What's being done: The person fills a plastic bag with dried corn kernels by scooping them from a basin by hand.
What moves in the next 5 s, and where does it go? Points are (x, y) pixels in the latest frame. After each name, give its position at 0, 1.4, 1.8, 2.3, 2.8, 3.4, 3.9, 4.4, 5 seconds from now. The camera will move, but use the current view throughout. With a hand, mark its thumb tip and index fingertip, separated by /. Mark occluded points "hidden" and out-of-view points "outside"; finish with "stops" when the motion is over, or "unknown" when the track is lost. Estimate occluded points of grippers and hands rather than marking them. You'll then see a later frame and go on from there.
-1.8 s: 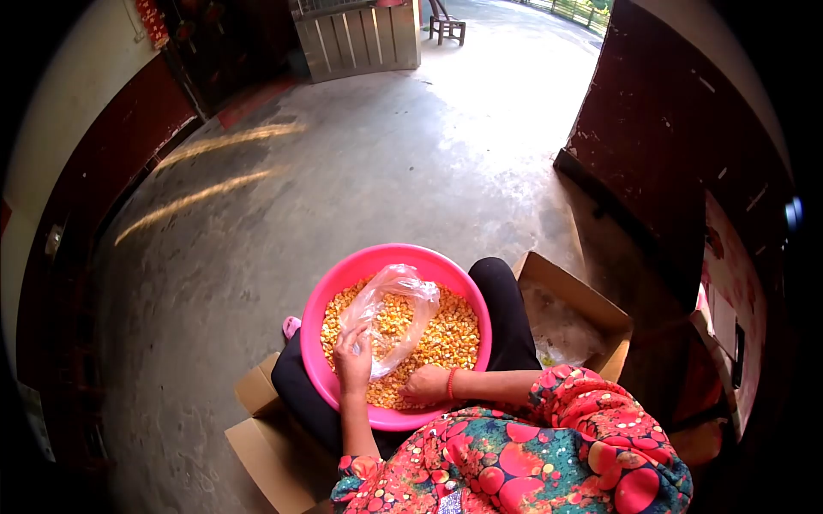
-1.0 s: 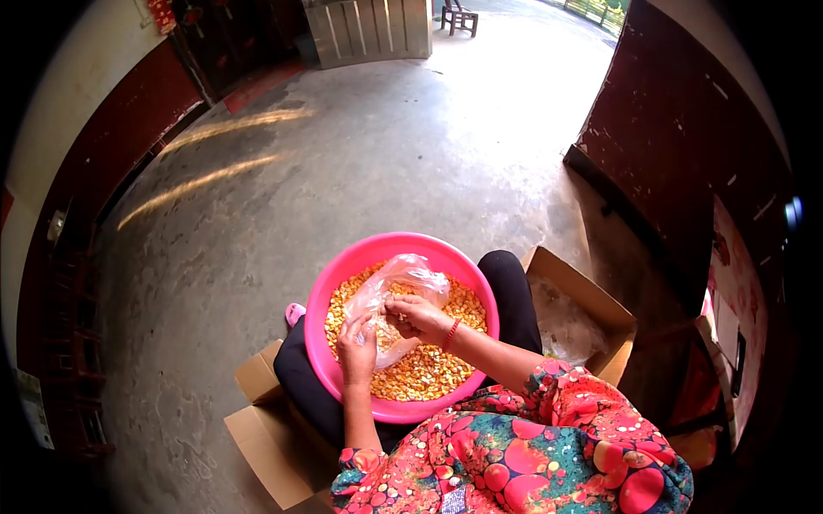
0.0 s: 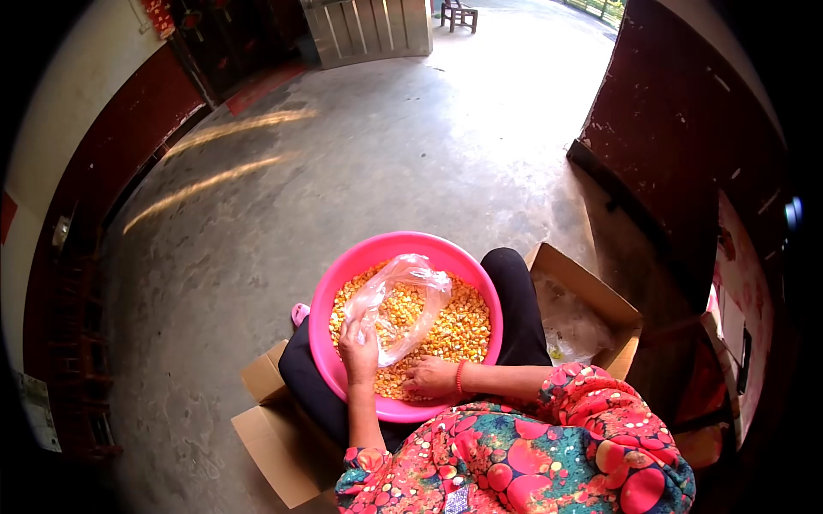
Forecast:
right hand: (411, 393)/(411, 385) (401, 368)/(397, 368) (419, 391)/(422, 384) (403, 367)/(400, 365) (394, 305)/(392, 315) (387, 309)/(380, 308) (432, 371)/(432, 367) (423, 374)/(426, 371) (393, 298)/(392, 306)

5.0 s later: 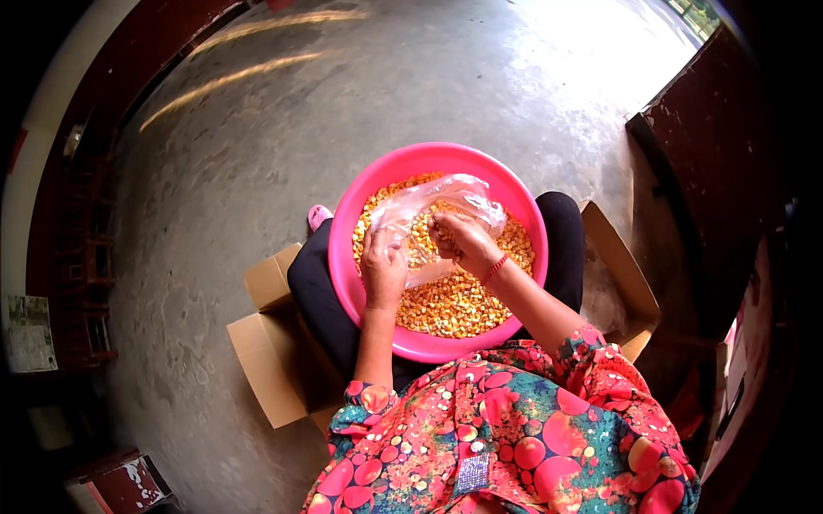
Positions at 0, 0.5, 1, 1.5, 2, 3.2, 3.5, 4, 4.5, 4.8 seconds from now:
left hand: (389, 250)/(388, 223) (393, 246)/(386, 222) (398, 242)/(387, 223) (398, 242)/(387, 224) (394, 241)/(390, 218) (395, 242)/(386, 220) (393, 243)/(371, 211) stops
right hand: (437, 217)/(434, 226) (426, 221)/(418, 217) (455, 324)/(457, 315) (448, 290)/(447, 299) (431, 239)/(438, 257) (449, 312)/(449, 306) (435, 336)/(442, 329) (436, 275)/(435, 290) (408, 206)/(397, 208) (410, 220)/(403, 225)

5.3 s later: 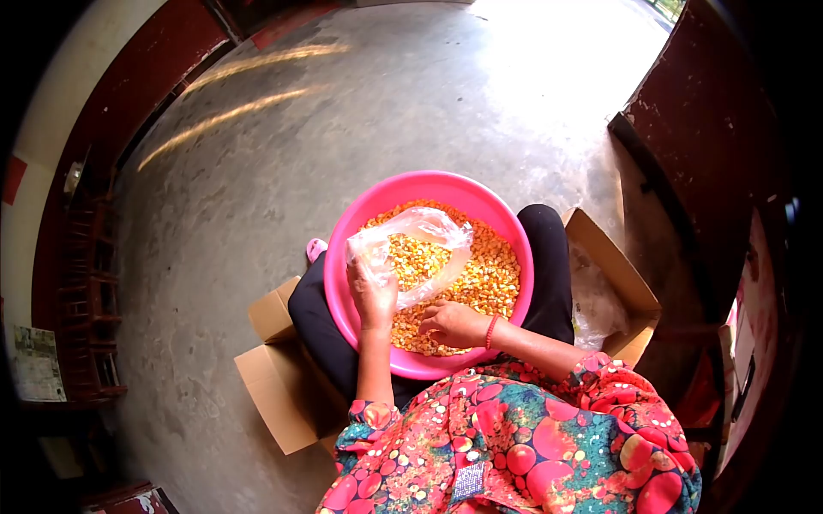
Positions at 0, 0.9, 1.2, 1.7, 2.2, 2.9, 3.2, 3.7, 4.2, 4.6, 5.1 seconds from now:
left hand: (390, 271)/(352, 244) (373, 272)/(351, 244) stops
right hand: (432, 337)/(421, 332) (424, 324)/(430, 332) (412, 270)/(411, 283) (378, 266)/(370, 259) (439, 336)/(430, 331) (435, 331)/(438, 334) (437, 300)/(437, 311) (402, 250)/(392, 244) (423, 301)/(420, 310) (452, 346)/(452, 338) (438, 332)/(446, 330)

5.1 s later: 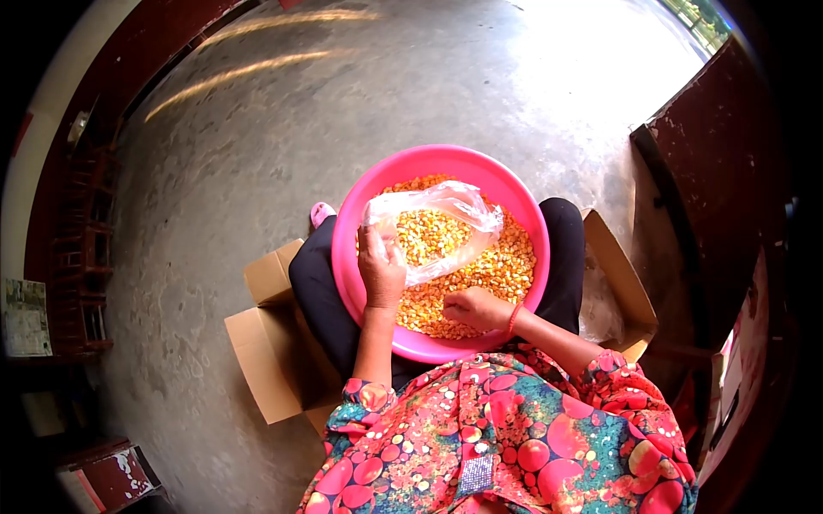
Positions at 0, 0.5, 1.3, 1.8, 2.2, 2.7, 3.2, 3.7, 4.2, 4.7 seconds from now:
left hand: (386, 246)/(369, 211) (387, 248)/(371, 212) (387, 246)/(372, 213) (389, 245)/(372, 209) (390, 247)/(372, 211) (390, 242)/(375, 213) (389, 244)/(375, 218) (390, 241)/(378, 222) (390, 241)/(374, 212) (389, 240)/(381, 225)
right hand: (446, 315)/(454, 313) (444, 270)/(447, 281) (441, 269)/(441, 276) (451, 331)/(457, 323) (452, 291)/(450, 301) (441, 237)/(435, 249) (413, 215)/(406, 214) (421, 316)/(415, 315) (432, 328)/(434, 323) (440, 287)/(439, 300)

